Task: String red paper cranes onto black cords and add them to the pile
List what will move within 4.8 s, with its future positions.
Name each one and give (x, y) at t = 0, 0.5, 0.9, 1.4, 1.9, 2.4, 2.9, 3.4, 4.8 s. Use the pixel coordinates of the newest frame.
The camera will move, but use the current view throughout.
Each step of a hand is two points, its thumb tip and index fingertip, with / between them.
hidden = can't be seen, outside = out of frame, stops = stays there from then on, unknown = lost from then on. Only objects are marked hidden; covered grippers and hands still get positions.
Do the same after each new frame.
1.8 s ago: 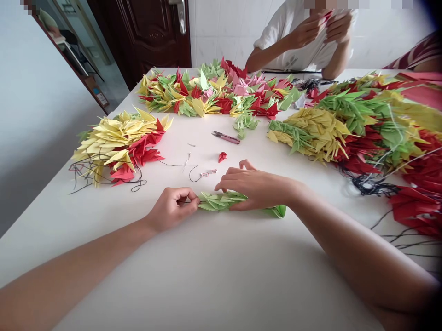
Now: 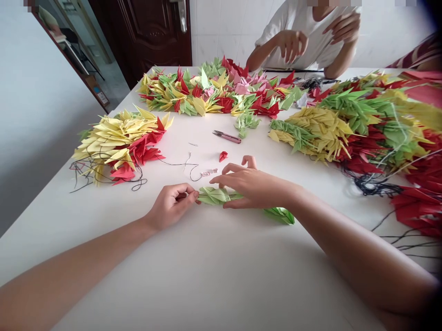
string of green paper cranes: (238, 197) (245, 197) (246, 198) (236, 201) (234, 203) (243, 200) (244, 201) (247, 206) (235, 207)
left hand: (199, 193)/(197, 203) (202, 194)/(190, 207) (202, 197)/(191, 209) (201, 199)/(191, 211) (201, 199)/(192, 210) (199, 199)/(186, 209) (200, 200)/(187, 209) (195, 195)/(175, 200) (184, 205)/(167, 203)
right hand: (224, 204)/(212, 186) (235, 203)/(235, 195) (241, 204)/(236, 197) (215, 218)/(216, 192) (216, 214)/(218, 199) (225, 209)/(227, 194) (229, 211)/(230, 194) (255, 185)/(259, 177) (270, 228)/(260, 198)

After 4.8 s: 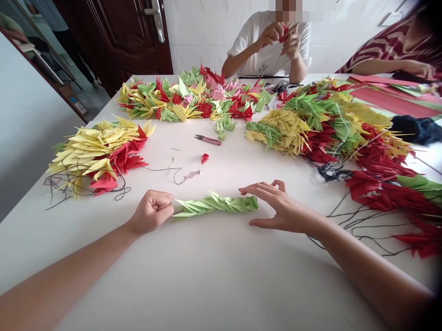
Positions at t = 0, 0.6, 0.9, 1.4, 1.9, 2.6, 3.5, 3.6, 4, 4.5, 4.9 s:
string of green paper cranes: (216, 204) (221, 206) (220, 206) (222, 209) (224, 210) (217, 211) (217, 211) (217, 212) (217, 213) (215, 215) (205, 217)
right hand: (249, 220)/(239, 194) (254, 210)/(249, 200) (253, 221)/(244, 189) (242, 213)/(235, 192) (253, 214)/(241, 196) (227, 213)/(215, 185) (221, 220)/(211, 182) (217, 220)/(205, 185) (228, 214)/(213, 188) (218, 222)/(207, 192) (213, 213)/(193, 192)

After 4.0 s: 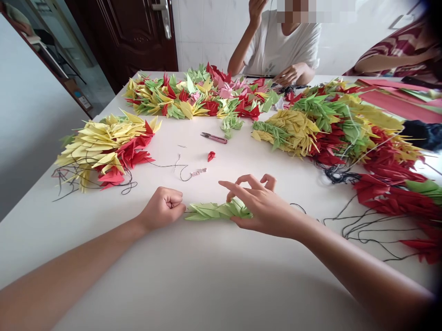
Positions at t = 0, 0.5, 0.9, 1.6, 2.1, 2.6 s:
string of green paper cranes: (224, 211) (223, 213) (213, 213) (213, 212) (215, 212) (216, 210)
right hand: (235, 212)/(220, 186) (226, 219)/(215, 189) (220, 210)/(200, 189) (211, 224)/(199, 185) (214, 216)/(201, 195) (213, 215)/(209, 205)

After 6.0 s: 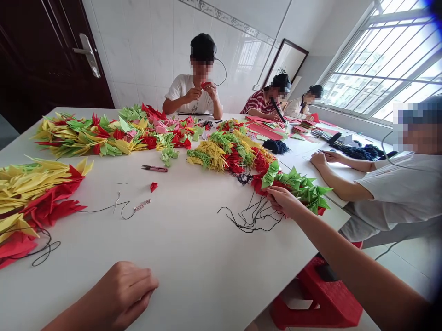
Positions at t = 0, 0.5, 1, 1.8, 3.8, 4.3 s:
string of red paper cranes: (50, 202) (50, 202) (50, 202) (50, 202) (202, 153) (157, 219)
left hand: (145, 285)/(154, 293) (145, 288)/(152, 294) (145, 295)/(151, 296) (151, 297)/(156, 293) (149, 295)/(150, 297) outside
right hand: (263, 189)/(266, 193) (254, 204)/(255, 204) (220, 306)/(204, 308) (82, 206)/(86, 212) (166, 107)/(169, 119) outside/(80, 306)

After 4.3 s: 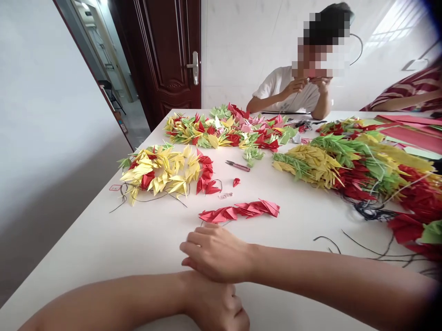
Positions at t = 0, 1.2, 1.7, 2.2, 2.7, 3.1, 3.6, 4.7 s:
left hand: (238, 328)/(231, 318) (246, 292)/(247, 262) (247, 299)/(240, 271) (248, 298)/(240, 272) (245, 293)/(241, 269) (239, 279)/(239, 270) (243, 282)/(236, 271) (215, 227)/(218, 206)
right hand: (183, 263)/(189, 251) (256, 248)/(244, 245) (256, 242)/(243, 240) (259, 246)/(248, 244) outside outside (243, 299)/(238, 309) (248, 242)/(237, 242)

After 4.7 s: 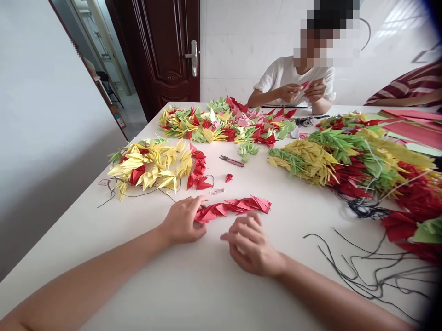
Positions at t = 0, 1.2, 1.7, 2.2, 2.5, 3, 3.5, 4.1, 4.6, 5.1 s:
string of red paper cranes: (233, 207) (229, 213) (230, 208) (227, 209) (227, 207) (225, 211) (222, 213) (218, 210) (215, 210) (211, 212)
left hand: (203, 224)/(207, 202) (218, 228)/(220, 213) (205, 216)/(210, 206) (214, 228)/(222, 218) (210, 219)/(212, 218) (217, 232)/(227, 217) (216, 228)/(217, 220) (220, 238)/(227, 220) (218, 231)/(222, 216) (220, 238)/(223, 219)
right hand: (233, 240)/(222, 239) (232, 218)/(224, 210) (244, 216)/(235, 199) (242, 214)/(233, 206) (243, 211)/(235, 204) (234, 215)/(225, 213) (238, 214)/(230, 207) (240, 212)/(233, 200) (241, 213)/(231, 197) (244, 215)/(231, 198)

